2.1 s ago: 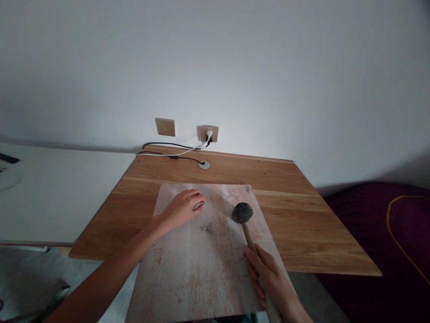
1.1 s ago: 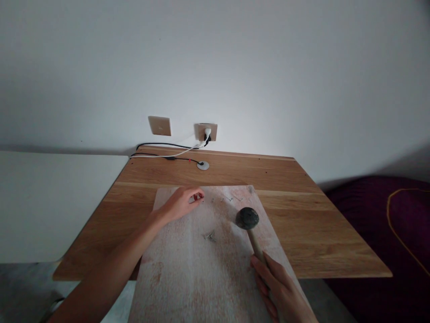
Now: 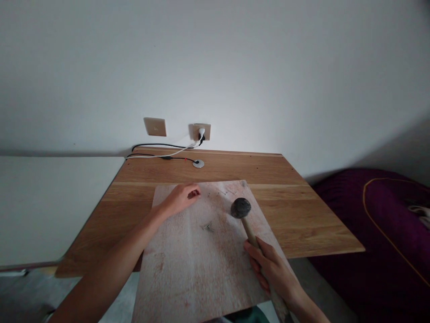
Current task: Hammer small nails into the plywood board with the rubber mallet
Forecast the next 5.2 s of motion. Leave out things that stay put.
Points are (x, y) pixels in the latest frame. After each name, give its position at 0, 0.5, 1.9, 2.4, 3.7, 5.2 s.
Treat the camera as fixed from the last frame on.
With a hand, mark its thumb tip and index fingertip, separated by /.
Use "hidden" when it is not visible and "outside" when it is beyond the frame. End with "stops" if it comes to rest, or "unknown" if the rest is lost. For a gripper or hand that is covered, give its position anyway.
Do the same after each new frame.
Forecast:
rubber mallet with wooden handle: (247, 228) (236, 221) (213, 206) (218, 215) (211, 208) (212, 207)
left hand: (198, 196)/(199, 198) (198, 198)/(204, 187) (198, 197)/(206, 184) (199, 198)/(204, 183) stops
right hand: (242, 241)/(251, 259) (234, 233)/(235, 237) (207, 214)/(208, 215) (215, 225)/(214, 227) (207, 214)/(208, 217) (205, 218)/(210, 223)

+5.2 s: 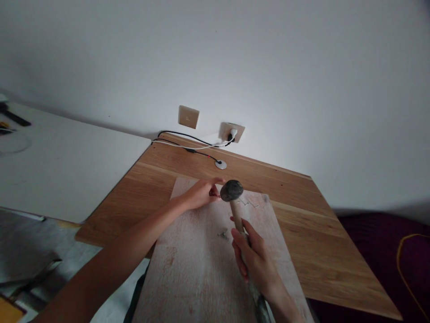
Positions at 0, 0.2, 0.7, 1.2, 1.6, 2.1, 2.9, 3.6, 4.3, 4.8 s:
rubber mallet with wooden handle: (236, 214) (237, 215) (237, 216) (253, 237) (255, 240) stops
left hand: (218, 199)/(226, 184) (218, 199)/(226, 184) (216, 199)/(227, 183) (217, 199)/(227, 184) (217, 196)/(223, 184) (217, 234)/(219, 238) (205, 193)/(211, 197) (209, 194)/(216, 198) stops
right hand: (230, 225)/(229, 230) (232, 224)/(229, 223) (231, 226)/(230, 230) (252, 253)/(248, 244) (253, 256)/(248, 248) stops

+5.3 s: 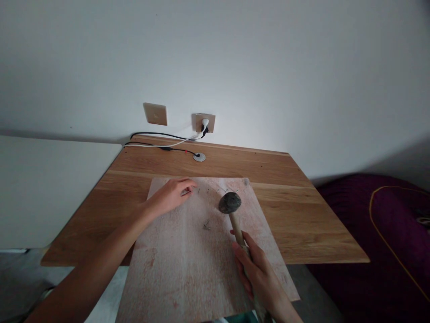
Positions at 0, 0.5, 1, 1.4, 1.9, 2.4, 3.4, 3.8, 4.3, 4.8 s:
rubber mallet with wooden handle: (235, 224) (236, 225) (236, 226) (235, 226) (219, 215) (201, 205) (205, 205) (205, 204) (201, 208) (205, 204)
left hand: (191, 191)/(197, 190) (191, 193)/(195, 186) (192, 193)/(195, 186) (191, 193)/(195, 185) (189, 193)/(195, 182) (187, 193)/(195, 182) (188, 193)/(196, 178) stops
right hand: (233, 239)/(230, 236) (232, 240)/(231, 235) (231, 241)/(231, 234) (230, 241)/(230, 234) (213, 232)/(215, 226) (194, 219)/(198, 212) (196, 217)/(200, 212) (198, 217)/(202, 213) (194, 221)/(197, 215) (196, 218)/(200, 211)

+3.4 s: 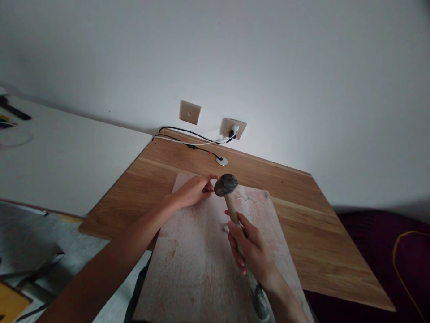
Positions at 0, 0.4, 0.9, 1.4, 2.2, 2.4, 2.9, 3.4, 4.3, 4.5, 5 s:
rubber mallet with wooden handle: (232, 208) (234, 208) (227, 211) (233, 208) (227, 211) (231, 208) (227, 211) (227, 210) (228, 212) (238, 213) (271, 241)
right hand: (226, 219)/(223, 214) (229, 219)/(226, 216) (223, 222)/(220, 217) (228, 220)/(224, 213) (222, 221)/(220, 217) (225, 221)/(222, 215) (221, 222)/(218, 217) (223, 221)/(220, 215) (223, 222)/(220, 217) (234, 227)/(230, 221) (271, 258)/(263, 246)

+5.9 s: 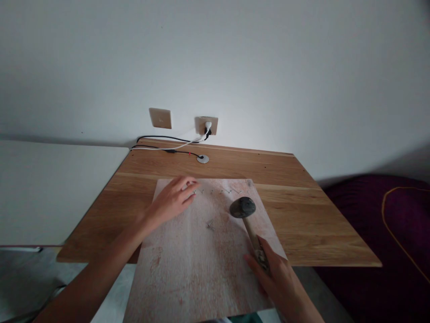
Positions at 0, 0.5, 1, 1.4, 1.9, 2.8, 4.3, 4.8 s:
left hand: (194, 195)/(202, 188) (209, 229)/(212, 232) (192, 210)/(199, 210) (183, 192)/(187, 191) (186, 191)/(188, 191) (185, 192)/(189, 191) (187, 191)/(191, 193) (187, 193)/(188, 190)

